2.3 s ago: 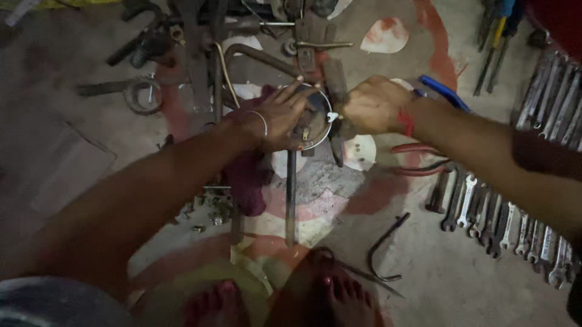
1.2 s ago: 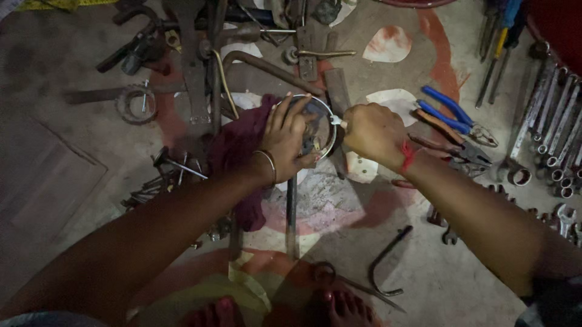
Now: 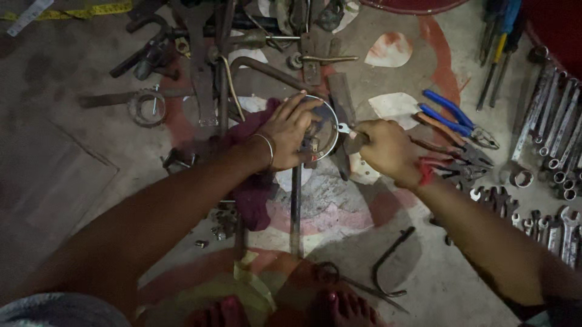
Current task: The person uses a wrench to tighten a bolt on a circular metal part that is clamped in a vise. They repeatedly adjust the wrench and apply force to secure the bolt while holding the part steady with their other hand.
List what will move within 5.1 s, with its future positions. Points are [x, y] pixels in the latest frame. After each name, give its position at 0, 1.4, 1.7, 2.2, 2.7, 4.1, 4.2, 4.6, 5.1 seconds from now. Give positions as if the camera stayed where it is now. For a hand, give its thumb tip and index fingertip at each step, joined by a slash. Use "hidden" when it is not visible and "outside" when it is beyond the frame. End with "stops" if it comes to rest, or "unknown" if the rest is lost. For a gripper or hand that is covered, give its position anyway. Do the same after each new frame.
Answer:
small silver open-end wrench: [349, 131] [339, 125] [350, 125] [346, 129] [341, 117] [355, 112] [351, 122] [345, 129] [348, 109]
right hand: [362, 145]/[356, 137] [366, 132]/[367, 130] [366, 135]/[353, 126] [355, 139]/[355, 137] [365, 119]/[366, 116] [382, 123]/[377, 116] [367, 135]/[362, 128] [351, 137]/[352, 135] [375, 120]/[372, 113]

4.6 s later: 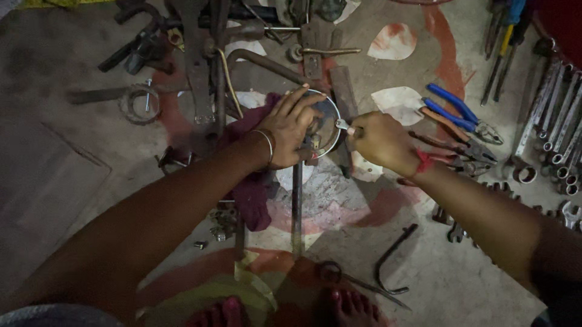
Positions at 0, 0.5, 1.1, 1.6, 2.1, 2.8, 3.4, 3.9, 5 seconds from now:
small silver open-end wrench: [346, 127] [351, 107] [346, 124] [353, 126] [348, 127] [352, 120] [349, 121] [347, 121] [352, 125]
right hand: [353, 136]/[354, 133] [379, 119]/[376, 111] [358, 132]/[356, 129] [368, 137]/[357, 129] [360, 149]/[353, 128] [380, 135]/[363, 121] [360, 128]/[353, 122] [365, 128]/[352, 122] [364, 132]/[357, 128]

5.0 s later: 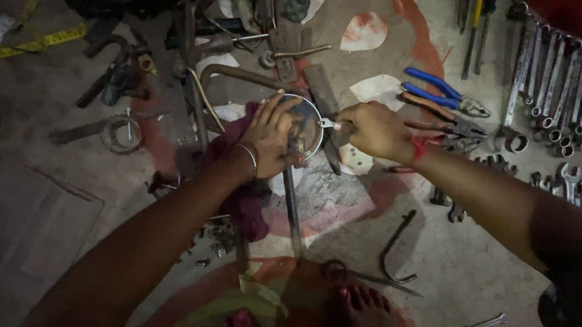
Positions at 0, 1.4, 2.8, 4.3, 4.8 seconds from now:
small silver open-end wrench: [332, 124] [318, 114] [327, 117] [389, 108] [389, 108]
right hand: [344, 130]/[337, 126] [343, 119]/[350, 120] [337, 122]/[338, 121] [318, 125]/[319, 119] [318, 127]/[318, 118]

